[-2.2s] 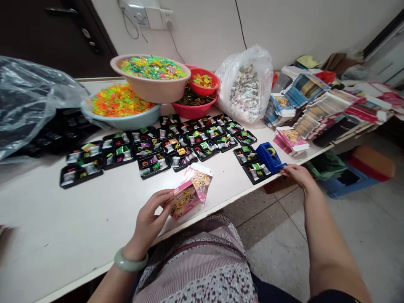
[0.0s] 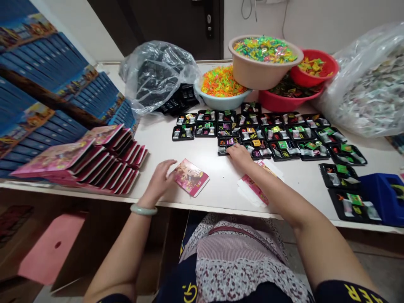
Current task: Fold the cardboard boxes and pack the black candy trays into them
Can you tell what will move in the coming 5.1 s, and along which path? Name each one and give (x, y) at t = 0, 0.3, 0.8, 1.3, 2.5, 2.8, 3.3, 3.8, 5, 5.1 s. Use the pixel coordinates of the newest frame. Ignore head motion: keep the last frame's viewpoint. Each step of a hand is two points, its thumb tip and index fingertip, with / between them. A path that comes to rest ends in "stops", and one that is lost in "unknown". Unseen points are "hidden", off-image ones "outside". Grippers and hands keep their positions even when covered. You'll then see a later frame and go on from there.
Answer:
pink printed cardboard box: (190, 177) (186, 176) (186, 176) (186, 176) (186, 176) (186, 176) (185, 174) (190, 173) (197, 171) (199, 170)
black candy tray: (228, 146) (221, 152) (221, 153) (218, 151) (221, 151) (221, 150) (222, 149) (211, 176) (218, 178) (220, 179)
left hand: (179, 172)/(181, 164) (200, 189)/(197, 179) (198, 190)/(195, 182) (193, 195)/(193, 187) (194, 193)/(192, 188) (194, 192)/(192, 189) (194, 189)/(197, 187) (196, 173)/(193, 179) (213, 175)/(210, 179) (213, 175)/(209, 179)
right hand: (229, 154)/(226, 154) (223, 157)/(220, 153) (220, 151)/(217, 152) (219, 158)/(217, 148) (220, 148)/(217, 149) (219, 149)/(219, 149) (217, 159)/(220, 146) (224, 191)/(208, 181) (228, 189)/(224, 187) (232, 183)/(229, 181)

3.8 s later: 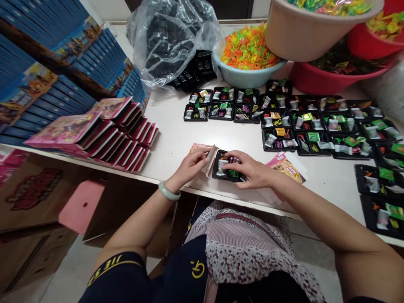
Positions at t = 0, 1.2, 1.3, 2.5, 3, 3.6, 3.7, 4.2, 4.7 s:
pink printed cardboard box: (202, 158) (209, 156) (211, 156) (211, 156) (214, 158) (231, 170) (232, 171) (237, 182) (238, 185)
black candy tray: (229, 166) (234, 167) (235, 168) (235, 166) (237, 168) (238, 172) (238, 174) (237, 168) (239, 172)
left hand: (209, 159)/(206, 165) (227, 162)/(223, 167) (226, 162)/(222, 167) (227, 162)/(222, 167) (233, 167)/(231, 170) (235, 168)/(230, 173) (235, 169)/(230, 173) (227, 173)/(219, 153) (227, 170)/(228, 170)
right hand: (237, 182)/(222, 170) (241, 179)/(237, 176) (247, 173)/(243, 171) (244, 181)/(236, 181) (239, 179)/(230, 176) (245, 177)/(241, 172) (244, 181)/(240, 172) (247, 172)/(254, 156) (255, 175)/(252, 167)

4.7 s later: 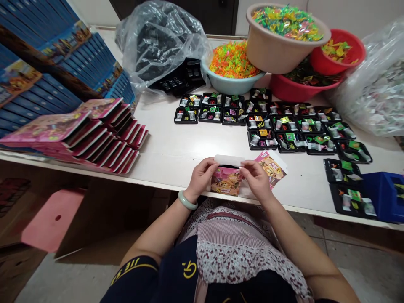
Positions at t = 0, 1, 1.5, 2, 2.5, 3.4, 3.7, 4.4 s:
pink printed cardboard box: (227, 179) (245, 180) (246, 172) (246, 167) (246, 166) (283, 174) (284, 175) (291, 180)
blue tape dispenser: (383, 196) (383, 196) (391, 183) (376, 177) (363, 174) (357, 183) stops
black candy tray: (353, 202) (353, 202) (353, 202) (347, 189) (326, 185) (309, 185) stops
black candy tray: (343, 172) (343, 172) (343, 172) (336, 161) (323, 159) (308, 160) stops
left hand: (217, 165)/(218, 166) (220, 174)/(221, 167) unknown
right hand: (242, 169)/(239, 162) (240, 181)/(239, 169) (388, 184)/outside (370, 179)/(389, 169) (353, 175)/(366, 169) (358, 188)/(358, 190) (374, 192)/(363, 195) (340, 206)/(333, 208)

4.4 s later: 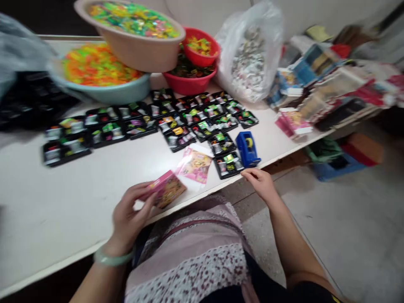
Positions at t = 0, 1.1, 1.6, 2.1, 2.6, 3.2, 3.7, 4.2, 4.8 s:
pink printed cardboard box: (165, 190) (12, 248) outside stops
pink printed cardboard box: (196, 165) (188, 172) (178, 177) (131, 191) (147, 198) (148, 200) (146, 206) (135, 195) (167, 188)
left hand: (150, 200)/(146, 192) (33, 216)/outside (164, 177)/(169, 171) (119, 195)/(119, 187) (139, 203)/(122, 185) (130, 197)/(132, 192) (130, 201)/(133, 199) (109, 196)/(105, 193) (156, 192)/(158, 186)
right hand: (242, 171)/(241, 175) (188, 174)/(188, 156) (178, 171)/(179, 170) (151, 193)/(158, 162) (169, 197)/(159, 175) (156, 186)/(157, 180) (154, 197)/(153, 193) (207, 172)/(205, 159) (250, 160)/(250, 160)

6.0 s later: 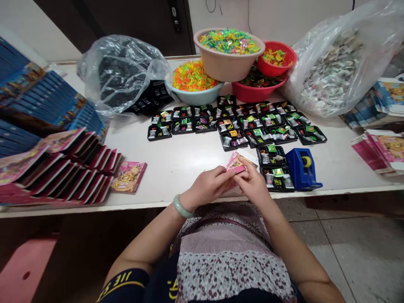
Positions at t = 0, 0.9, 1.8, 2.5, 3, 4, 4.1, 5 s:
pink printed cardboard box: (232, 177) (163, 165) (170, 158) (177, 164) (177, 164) (203, 175) (205, 181) (206, 188)
black candy tray: (234, 140) (212, 146) (199, 162) (198, 165) (201, 166) (199, 165) (197, 167) hidden
left hand: (230, 183)/(240, 173) (194, 180)/(188, 167) (177, 163)/(178, 168) (190, 163)/(189, 168) (192, 162)/(189, 169) (188, 161)/(195, 165) (191, 174)/(191, 164) (200, 185)/(202, 178)
right hand: (232, 174)/(235, 157) (217, 154)/(214, 151) (207, 175)/(195, 166) (199, 179)/(194, 170) (205, 172)/(204, 172) (213, 169)/(208, 158) (210, 171)/(209, 159) (215, 181)/(218, 177)

